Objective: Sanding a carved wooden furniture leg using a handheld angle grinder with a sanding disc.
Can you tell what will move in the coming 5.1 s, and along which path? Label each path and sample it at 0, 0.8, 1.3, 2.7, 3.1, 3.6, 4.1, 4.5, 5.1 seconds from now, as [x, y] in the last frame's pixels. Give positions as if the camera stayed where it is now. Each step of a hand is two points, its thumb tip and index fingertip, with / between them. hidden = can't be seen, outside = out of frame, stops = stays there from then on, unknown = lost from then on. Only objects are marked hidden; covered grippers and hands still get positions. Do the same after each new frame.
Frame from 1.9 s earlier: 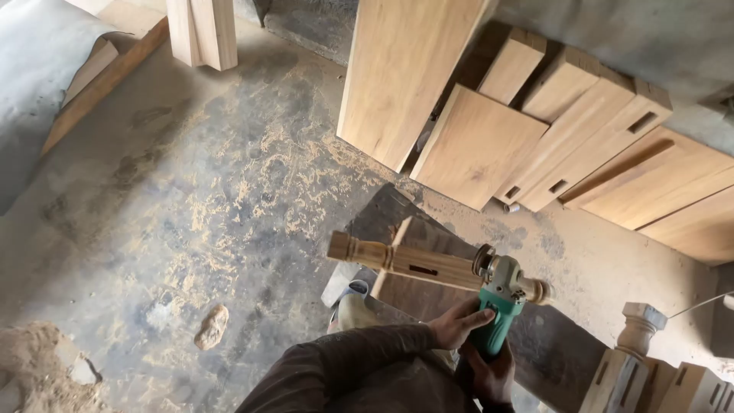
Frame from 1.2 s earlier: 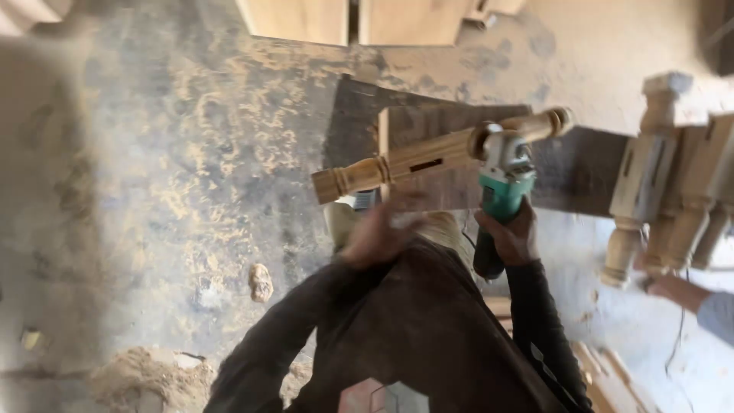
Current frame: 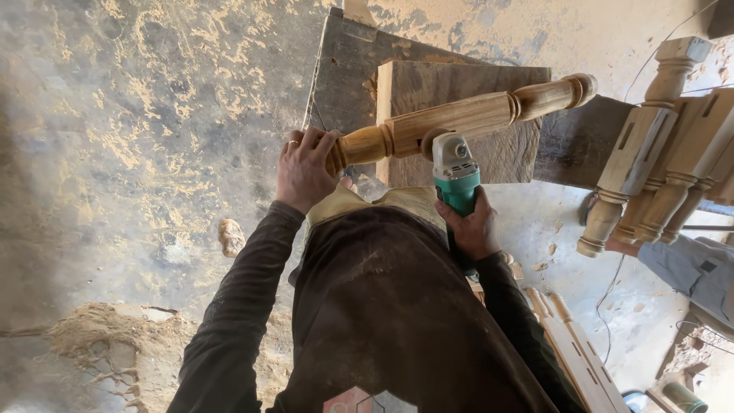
green angle grinder: [458, 190] [455, 189] [501, 178] [459, 179] [438, 179] [459, 165] [505, 152] [523, 144] [471, 151]
left hand: [347, 183]/[337, 138] [343, 171]/[340, 136] [342, 168]/[339, 133] [345, 171]/[340, 135] [353, 185]/[340, 136] [354, 184]/[340, 134] [341, 168]/[339, 134] [340, 166]/[339, 135] [342, 175]/[337, 134]
right hand: [439, 203]/[458, 189] [439, 202]/[461, 181] [480, 187]/[497, 176] [441, 192]/[459, 172] [422, 195]/[444, 169] [440, 182]/[460, 163] [482, 164]/[496, 154] [499, 149]/[512, 146] [450, 165]/[465, 151]

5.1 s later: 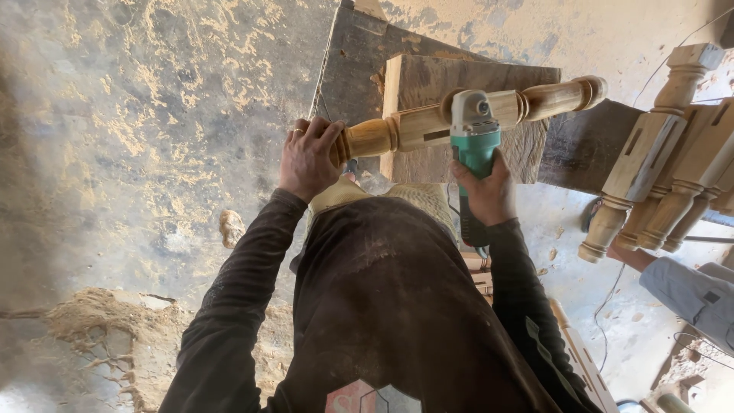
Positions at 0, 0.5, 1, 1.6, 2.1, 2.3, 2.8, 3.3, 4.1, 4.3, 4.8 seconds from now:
green angle grinder: [475, 151] [441, 160] [490, 155] [540, 148] [518, 154] [501, 154] [442, 168] [505, 165] [443, 175] [453, 176] [445, 178]
right hand: [454, 165]/[469, 152] [422, 179]/[445, 155] [467, 167]/[484, 156] [517, 152]/[528, 151] [498, 162]/[508, 155] [482, 166]/[490, 159] [427, 186]/[444, 167] [486, 176]/[500, 165] [427, 189]/[451, 168] [436, 190]/[456, 171] [430, 194]/[451, 171]

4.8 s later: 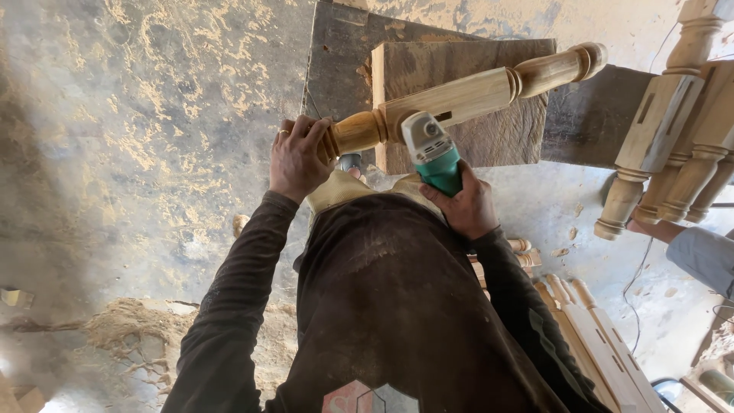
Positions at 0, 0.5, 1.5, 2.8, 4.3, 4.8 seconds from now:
green angle grinder: [438, 170] [498, 161] [478, 171] [510, 160] [511, 150] [496, 138]
carved wooden furniture leg: [447, 102] [445, 103] [449, 104] [448, 103] [442, 102] [417, 111]
right hand: [423, 188]/[445, 162] [478, 173]/[495, 160] [460, 187]/[481, 172] [489, 168]/[506, 160] [491, 159]/[505, 149] [479, 153]/[509, 137]

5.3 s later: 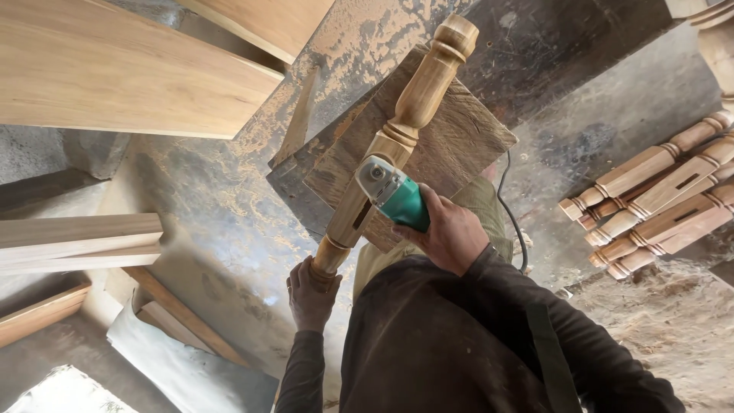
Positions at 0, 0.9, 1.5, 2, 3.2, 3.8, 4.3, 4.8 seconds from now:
green angle grinder: [401, 202] [412, 211] [412, 211] [401, 187] [366, 231] [390, 197] [420, 180] [372, 238]
carved wooden furniture leg: [366, 190] [372, 194] [375, 189] [372, 197] [366, 172] [360, 173] stops
left hand: [341, 279]/[310, 256] [339, 281]/[309, 257] [343, 278]/[313, 255] [342, 281]/[311, 259] [329, 264]/[288, 252] stops
right hand: [394, 231]/[417, 184] [402, 243]/[425, 193] [404, 240]/[430, 193] [391, 219]/[419, 169] [359, 256]/[372, 220] [380, 223]/[396, 192] [405, 202]/[422, 177] [367, 261]/[376, 227]

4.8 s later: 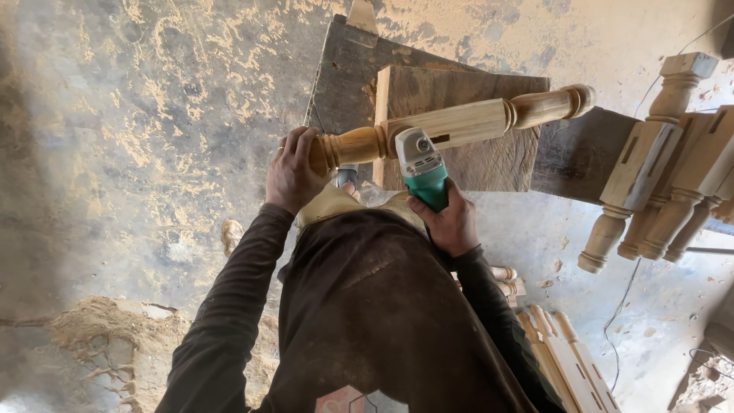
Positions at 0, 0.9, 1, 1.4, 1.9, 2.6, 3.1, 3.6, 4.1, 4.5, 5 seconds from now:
green angle grinder: [427, 185] [459, 181] [442, 186] [468, 186] [563, 209] [436, 234] [351, 242] [337, 228] [330, 216] [334, 212] [347, 244]
left hand: [333, 174]/[315, 132] [336, 170]/[319, 131] [337, 171]/[320, 130] [337, 170]/[320, 129] [344, 182]/[297, 149] [293, 233]/[279, 220] [209, 244]/[196, 242] [217, 237]/[210, 232] [219, 235]/[210, 231] [217, 228]/[209, 225] [216, 221]/[206, 217]
right hand: [410, 199]/[432, 179] [442, 193]/[462, 178] [426, 200]/[447, 180] [452, 200]/[471, 183] [546, 217]/[552, 209] [426, 249]/[435, 226] [331, 249]/[357, 225] [314, 237]/[347, 215] [309, 224]/[336, 206] [314, 220]/[340, 207] [327, 248]/[354, 233]

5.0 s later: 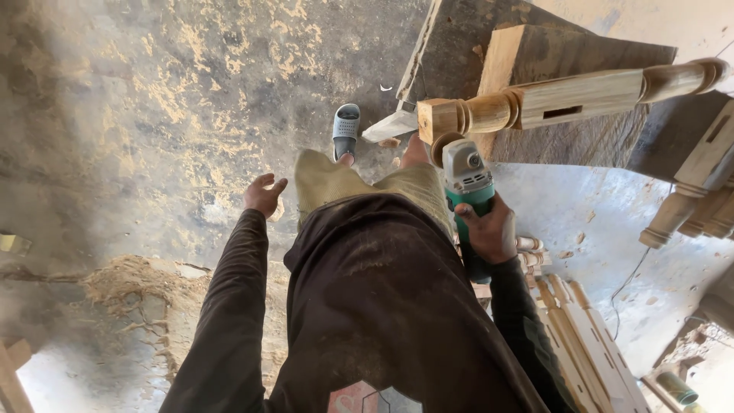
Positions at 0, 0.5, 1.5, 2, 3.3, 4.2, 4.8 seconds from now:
green angle grinder: [470, 202] [458, 203] [459, 178] [573, 259] [709, 242] outside outside
carved wooden furniture leg: [577, 96] [577, 96] [577, 96] [577, 96] [494, 66] [566, 96] [562, 104]
left hand: [287, 181]/[272, 177] [281, 174]/[267, 168] [281, 169]/[268, 167] [396, 46]/[392, 31] [496, 33]/[474, 46] [581, 58]/[548, 83] [574, 61]/[552, 85]
right hand: [455, 205]/[470, 191] [445, 208]/[458, 193] [446, 183]/[460, 171] [568, 258]/[567, 247] [711, 234]/[692, 235] outside outside/[722, 146]

